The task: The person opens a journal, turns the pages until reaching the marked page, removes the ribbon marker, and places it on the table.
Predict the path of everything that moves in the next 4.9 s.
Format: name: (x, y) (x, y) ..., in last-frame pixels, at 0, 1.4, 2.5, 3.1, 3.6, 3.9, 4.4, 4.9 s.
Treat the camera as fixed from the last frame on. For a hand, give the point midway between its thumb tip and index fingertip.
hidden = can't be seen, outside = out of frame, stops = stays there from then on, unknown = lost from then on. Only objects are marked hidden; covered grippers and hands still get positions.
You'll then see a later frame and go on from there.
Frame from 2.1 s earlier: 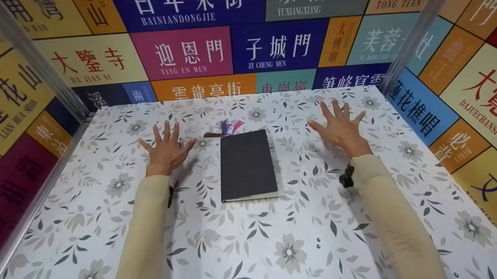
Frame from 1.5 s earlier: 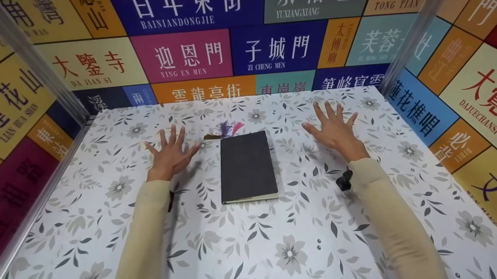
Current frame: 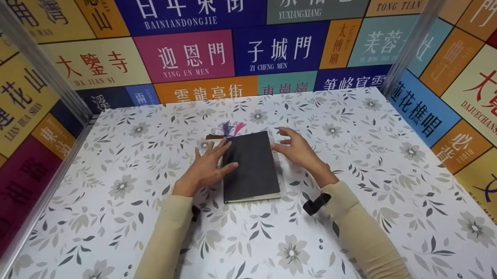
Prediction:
black journal with white pages: (250, 167) (250, 169) (250, 167) (249, 167) (248, 168) (247, 169) (230, 167) (224, 169)
left hand: (239, 149) (253, 166) (268, 159) (265, 156) (250, 145) (234, 144) (202, 158) (205, 176)
right hand: (280, 132) (273, 150) (274, 143) (270, 141) (260, 157) (259, 166) (260, 170) (260, 171)

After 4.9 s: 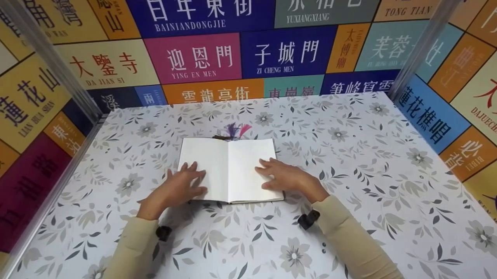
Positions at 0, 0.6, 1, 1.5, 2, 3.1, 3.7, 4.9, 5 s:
left hand: (210, 177) (236, 173) (241, 170) (242, 170) (240, 170) (240, 169) (249, 154) (217, 142) (211, 143)

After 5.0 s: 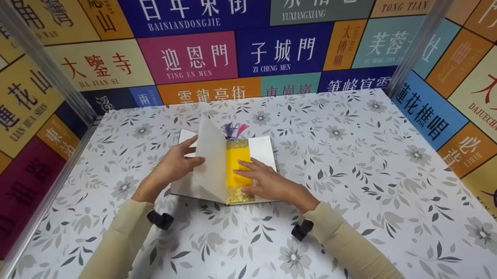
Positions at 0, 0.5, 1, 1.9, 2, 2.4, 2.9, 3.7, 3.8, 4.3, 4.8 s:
yellow bookmark with blue tassel: (239, 170) (239, 170) (239, 170) (239, 170) (240, 171) (241, 178) (243, 178) (266, 140) (273, 133) (293, 119) (295, 137)
left hand: (207, 144) (192, 158) (211, 171) (230, 168) stops
right hand: (243, 178) (247, 183) (247, 184) (246, 183) (246, 180) (249, 170) (254, 178) (279, 130) (287, 123) (307, 109) (309, 129)

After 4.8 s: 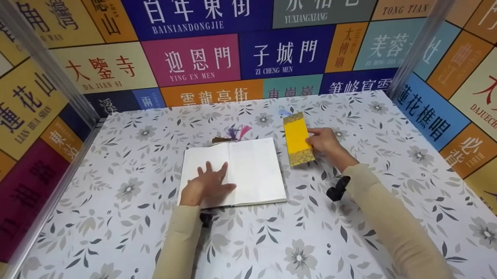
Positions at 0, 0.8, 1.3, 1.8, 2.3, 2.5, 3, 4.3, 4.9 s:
yellow bookmark with blue tassel: (298, 139) (304, 159) stops
right hand: (312, 131) (317, 154) (313, 157) (289, 158) (267, 176) (262, 182) (257, 190) (279, 152) (278, 151)

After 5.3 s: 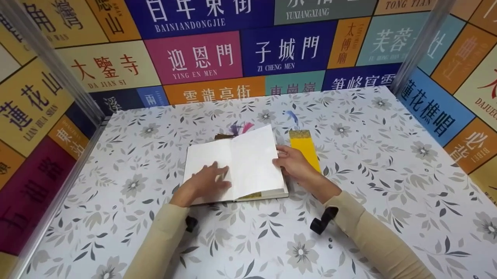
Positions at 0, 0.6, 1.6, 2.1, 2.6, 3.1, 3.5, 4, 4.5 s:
yellow bookmark with purple tassel: (251, 196) (251, 196) (251, 196) (251, 196) (251, 196) (251, 196) (251, 196) (249, 163) (252, 161)
left hand: (234, 169) (213, 150) (226, 157) (228, 159) (230, 164) stops
right hand: (276, 150) (254, 144) unknown

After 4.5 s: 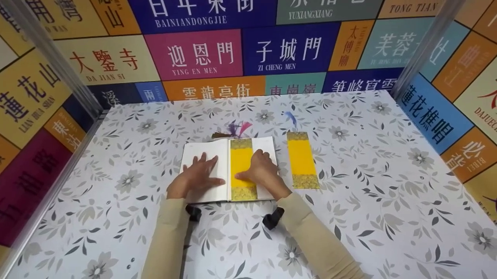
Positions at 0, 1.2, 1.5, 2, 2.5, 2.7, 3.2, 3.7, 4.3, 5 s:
yellow bookmark with purple tassel: (242, 169) (260, 152) (277, 130) (313, 101) (317, 116) (320, 132) (326, 149) (327, 157) stops
right hand: (252, 162) (268, 139) (288, 117) (327, 91) (332, 110) (334, 124) (339, 141) (338, 150) (317, 144) (270, 151)

